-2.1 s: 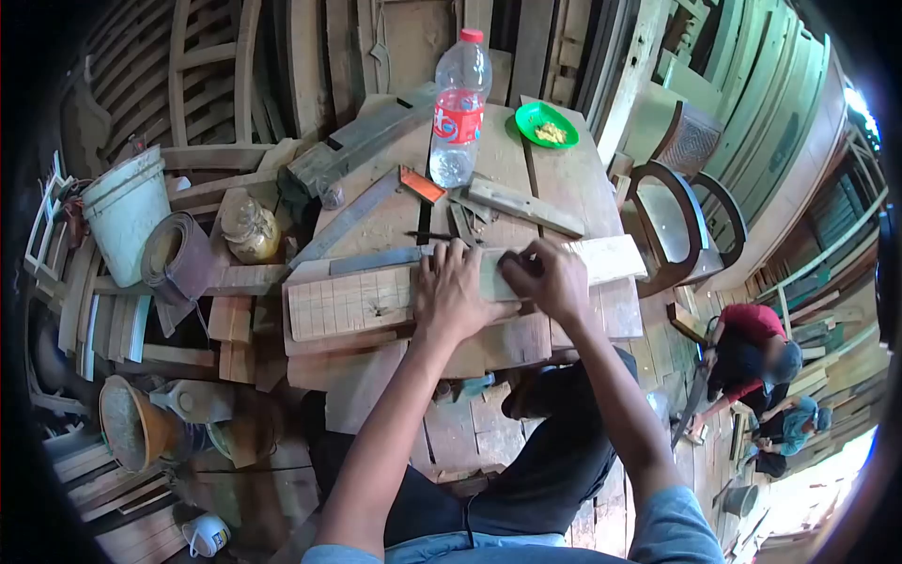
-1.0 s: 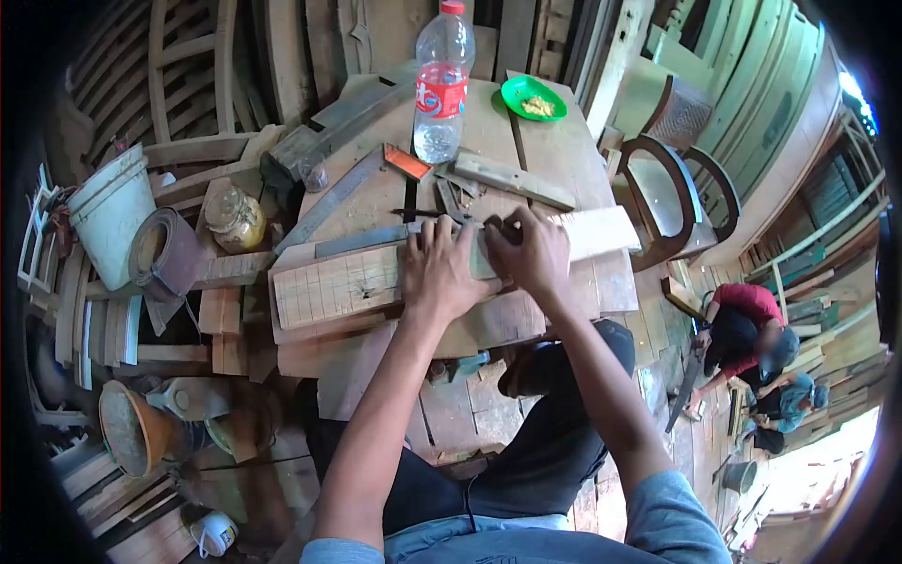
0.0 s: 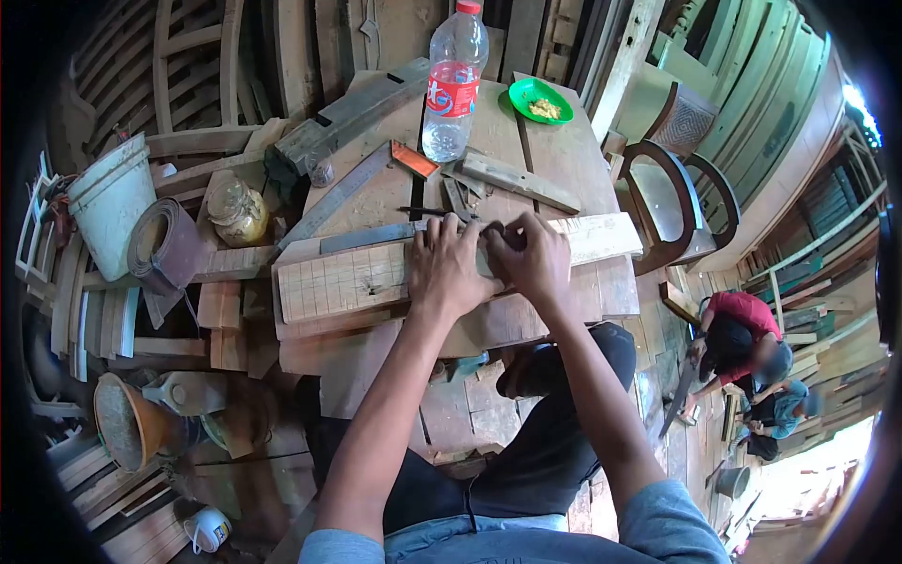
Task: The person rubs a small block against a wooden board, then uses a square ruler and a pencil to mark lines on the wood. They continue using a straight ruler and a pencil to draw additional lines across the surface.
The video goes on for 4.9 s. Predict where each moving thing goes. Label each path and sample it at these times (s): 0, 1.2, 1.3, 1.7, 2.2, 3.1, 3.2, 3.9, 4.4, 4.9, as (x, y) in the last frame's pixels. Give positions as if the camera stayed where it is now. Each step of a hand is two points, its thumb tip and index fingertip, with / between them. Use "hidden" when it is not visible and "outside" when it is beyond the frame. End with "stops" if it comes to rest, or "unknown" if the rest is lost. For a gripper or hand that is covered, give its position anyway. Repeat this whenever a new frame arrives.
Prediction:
small dark sanding block: (509, 237) (509, 251) (519, 226) (508, 253) (524, 251) (504, 251) (531, 222) (523, 235) (497, 251) (503, 252)
right hand: (490, 237)/(513, 238) (496, 251)/(521, 247) (501, 224)/(523, 221) (492, 254)/(518, 250) (510, 250)/(534, 249) (494, 251)/(517, 248) (513, 218)/(533, 219) (508, 229)/(531, 231) (487, 252)/(509, 245) (490, 251)/(513, 250)

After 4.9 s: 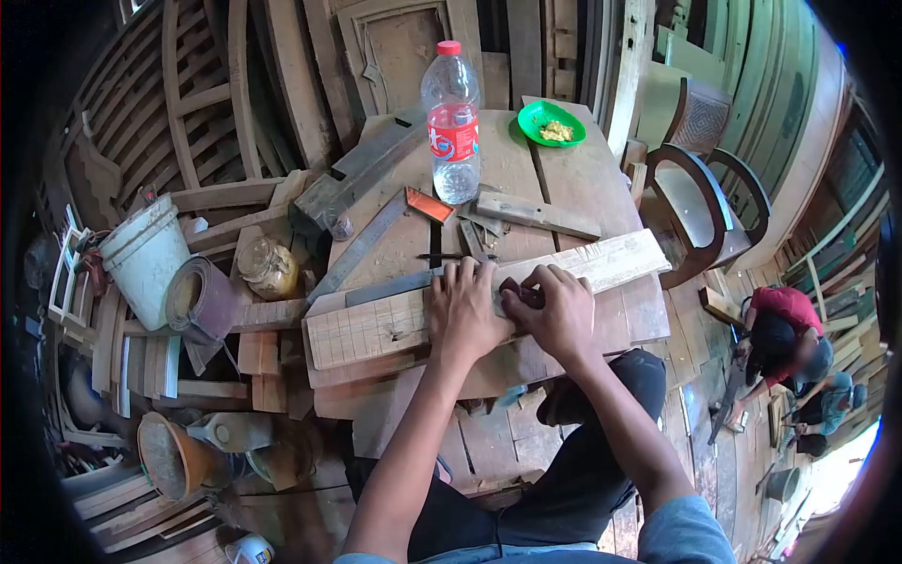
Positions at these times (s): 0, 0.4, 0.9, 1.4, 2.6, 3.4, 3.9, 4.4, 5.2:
small dark sanding block: (520, 293) (526, 280) (523, 279) (524, 269) (601, 238) (547, 265) (561, 275) (545, 275) (548, 271)
try square with orange handle: (376, 227) (376, 227) (376, 227) (376, 227) (376, 227) (376, 227) (381, 223) (374, 224) (380, 203)
left hand: (518, 319)/(489, 267) (518, 318)/(489, 269) (515, 316)/(488, 269) (517, 312)/(484, 264) (523, 316)/(490, 267) (359, 284)/(343, 268) (352, 267)/(339, 251) (347, 270)/(330, 263) (337, 242)/(329, 245)
right hand: (507, 294)/(531, 290) (512, 279)/(534, 277) (510, 280)/(532, 278) (508, 269)/(530, 265) (586, 221)/(588, 238) (560, 230)/(566, 215) (547, 273)/(563, 231) (533, 293)/(553, 264) (535, 288)/(553, 258)

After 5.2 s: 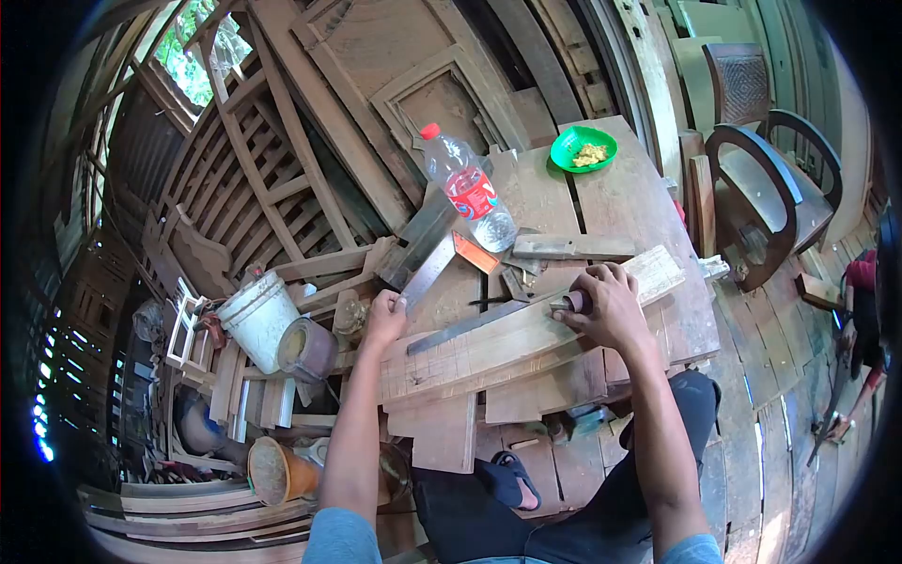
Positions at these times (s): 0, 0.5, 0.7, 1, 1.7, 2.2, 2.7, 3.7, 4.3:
small dark sanding block: (571, 302) (570, 302) (568, 288) (568, 287) (571, 290) (570, 287) (572, 274) (566, 275) hidden
try square with orange handle: (435, 262) (415, 255) (390, 262) (438, 329) (480, 354) (483, 364) (483, 360) (483, 362) (466, 369)
left hand: (404, 299)/(399, 301) (373, 290)/(365, 288) (369, 310)/(375, 316) (423, 373)/(430, 374) (479, 391)/(482, 392) (486, 401)/(491, 402) (491, 403)/(478, 400) (478, 334)/(462, 301) (460, 334)/(454, 305)
right hand: (558, 319)/(577, 288) (556, 318)/(578, 288) (556, 305)/(576, 279) (554, 298)/(572, 277) (553, 303)/(572, 278) (554, 305)/(570, 274) (558, 291)/(569, 263) (548, 284)/(551, 265) (517, 286)/(523, 271)

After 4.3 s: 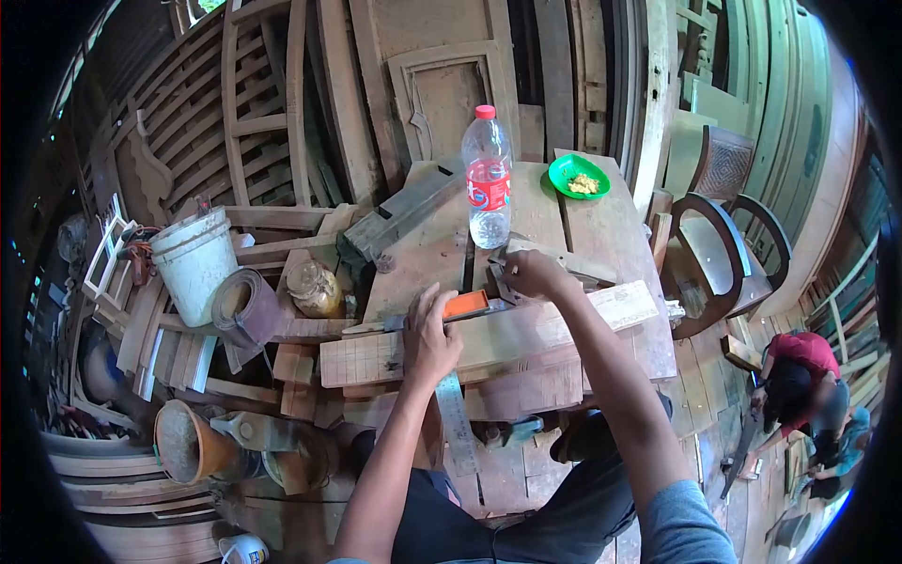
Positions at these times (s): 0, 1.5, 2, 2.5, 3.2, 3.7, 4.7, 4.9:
try square with orange handle: (445, 360) (444, 360) (445, 362) (445, 364) (454, 360) (466, 359) stops
black pencil: (505, 295) (505, 295) (490, 292) (507, 247) (533, 365) (503, 386) (494, 386) (494, 383)
straight steel ruler: hidden (549, 268) (573, 267) stops
short dark flat bar: (502, 282) (611, 252) stops
right hand: (503, 286)/(508, 273) (551, 259)/(559, 241) (510, 288)/(508, 288) (510, 273)/(504, 275) (488, 348)/(485, 336) (465, 376)/(465, 340) stops

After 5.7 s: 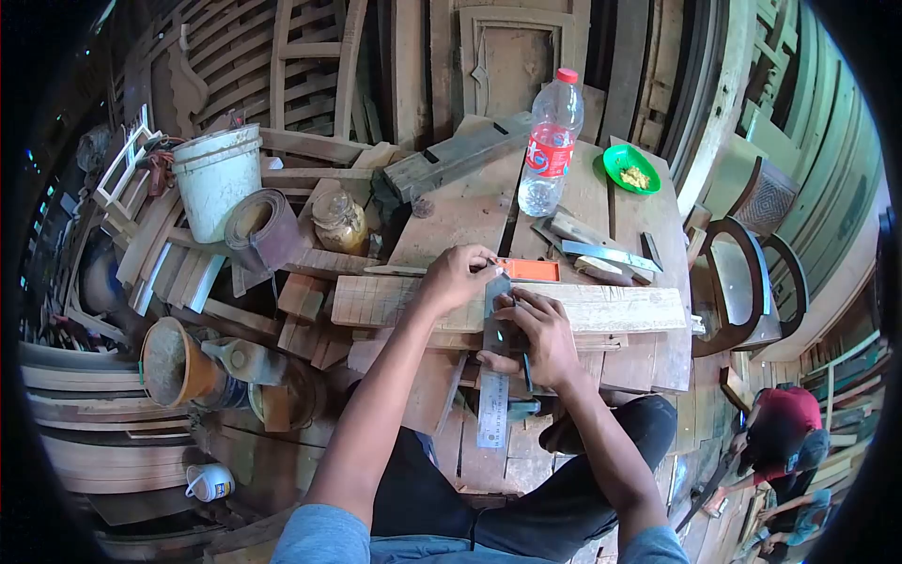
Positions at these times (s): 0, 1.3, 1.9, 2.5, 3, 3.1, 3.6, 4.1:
black pencil: (524, 360) (555, 328) (539, 338) (532, 341) (553, 276) (556, 259) (549, 246) (561, 252)
left hand: (498, 270)/(492, 260) (498, 271)/(493, 261) (498, 271)/(494, 259) (495, 276)/(500, 265) (497, 305)/(499, 289) (498, 305)/(498, 289) (498, 304)/(497, 287) (512, 317)/(504, 287)
right hand: (484, 358)/(501, 316) (515, 327)/(516, 310) (501, 342)/(508, 309) (495, 341)/(505, 306) (525, 292)/(528, 293) (527, 280)/(535, 287) (520, 268)/(531, 272) (544, 256)/(540, 255)

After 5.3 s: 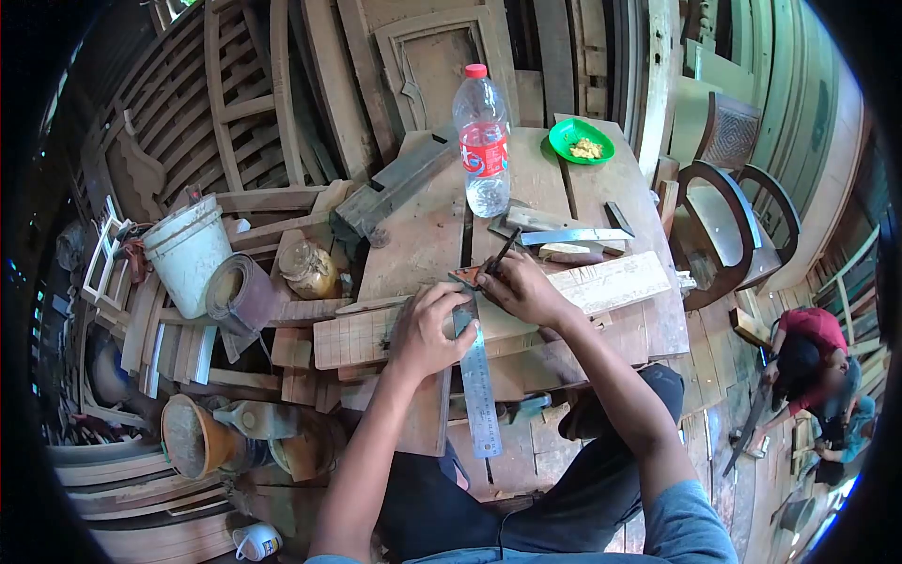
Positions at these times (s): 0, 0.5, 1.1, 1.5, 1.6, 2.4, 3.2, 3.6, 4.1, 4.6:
right hand: (479, 283)/(486, 280) (480, 285)/(489, 282) (479, 286)/(493, 283) (478, 285)/(488, 280) (480, 286)/(487, 280) (477, 291)/(496, 292) (477, 300)/(485, 291) (479, 304)/(482, 292) (479, 304)/(488, 297) (477, 307)/(493, 303)

